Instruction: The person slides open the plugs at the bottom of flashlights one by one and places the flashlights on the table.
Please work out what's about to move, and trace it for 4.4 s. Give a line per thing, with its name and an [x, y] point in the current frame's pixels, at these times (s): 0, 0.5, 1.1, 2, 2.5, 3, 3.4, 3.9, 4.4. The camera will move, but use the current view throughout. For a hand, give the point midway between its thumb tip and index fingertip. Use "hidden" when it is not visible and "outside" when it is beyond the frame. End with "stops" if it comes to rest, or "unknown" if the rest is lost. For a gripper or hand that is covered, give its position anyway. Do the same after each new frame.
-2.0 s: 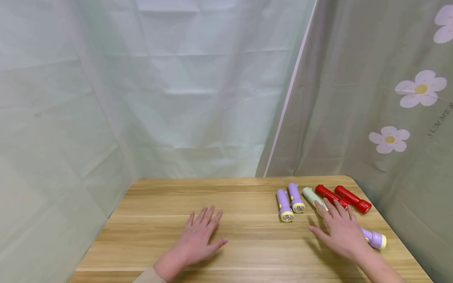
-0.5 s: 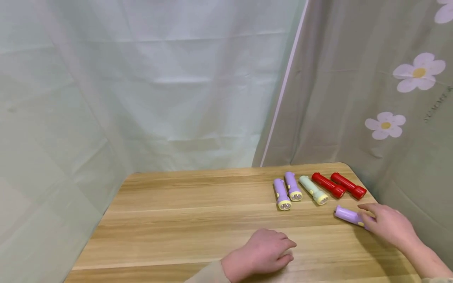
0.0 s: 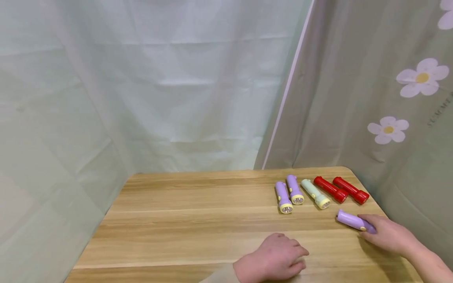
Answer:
purple flashlight: [358, 223] [357, 223] [354, 223] [343, 212] [318, 205] [296, 201] [282, 202] [268, 203] [262, 203]
left hand: [299, 261] [300, 265] [300, 265] [290, 255] [271, 237] [245, 215] [232, 203] [237, 196] [241, 193]
right hand: [352, 226] [352, 226] [347, 227] [333, 217] [304, 205] [283, 203] [269, 203] [256, 204] [251, 204]

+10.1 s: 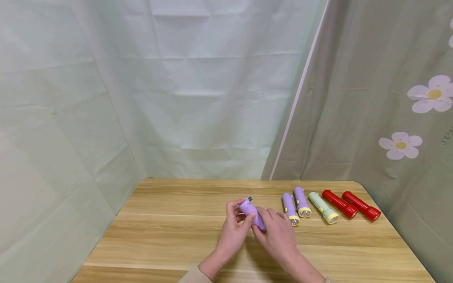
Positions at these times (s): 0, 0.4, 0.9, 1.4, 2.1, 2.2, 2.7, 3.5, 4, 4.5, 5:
purple flashlight: [256, 216] [256, 216] [256, 216] [256, 216] [256, 217] [256, 217] [257, 217] [258, 217] [261, 218] [269, 218] [291, 224]
left hand: [243, 208] [243, 209] [243, 208] [243, 209] [243, 209] [243, 209] [244, 209] [245, 208] [249, 208] [255, 208] [262, 220]
right hand: [247, 218] [247, 219] [247, 219] [247, 219] [247, 219] [247, 219] [247, 219] [249, 219] [253, 220] [260, 222] [282, 228]

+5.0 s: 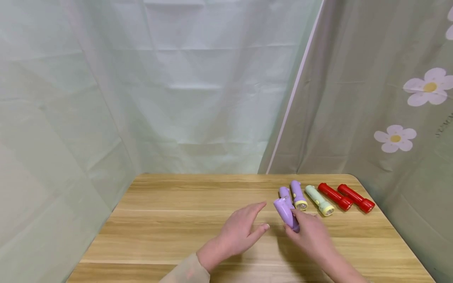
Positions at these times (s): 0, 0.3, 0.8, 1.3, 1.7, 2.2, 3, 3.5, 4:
purple flashlight: [288, 217] [302, 222] [320, 228] [332, 236] [332, 239] stops
left hand: [259, 214] [265, 226] [273, 245] [278, 254] stops
right hand: [279, 221] [294, 226] [312, 232] [324, 239] [325, 240] [324, 241] [324, 240] [329, 230] [339, 215]

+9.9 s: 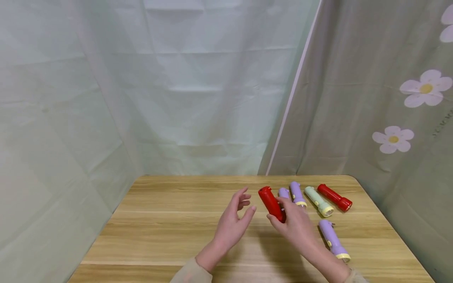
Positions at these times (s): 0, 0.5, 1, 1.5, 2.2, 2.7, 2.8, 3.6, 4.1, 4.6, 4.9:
red flashlight: [274, 207] [267, 206] [264, 207] [263, 208] stops
right hand: [264, 208] [259, 208] [257, 209] [256, 210] [255, 210] [255, 210] [255, 210] [256, 212] stops

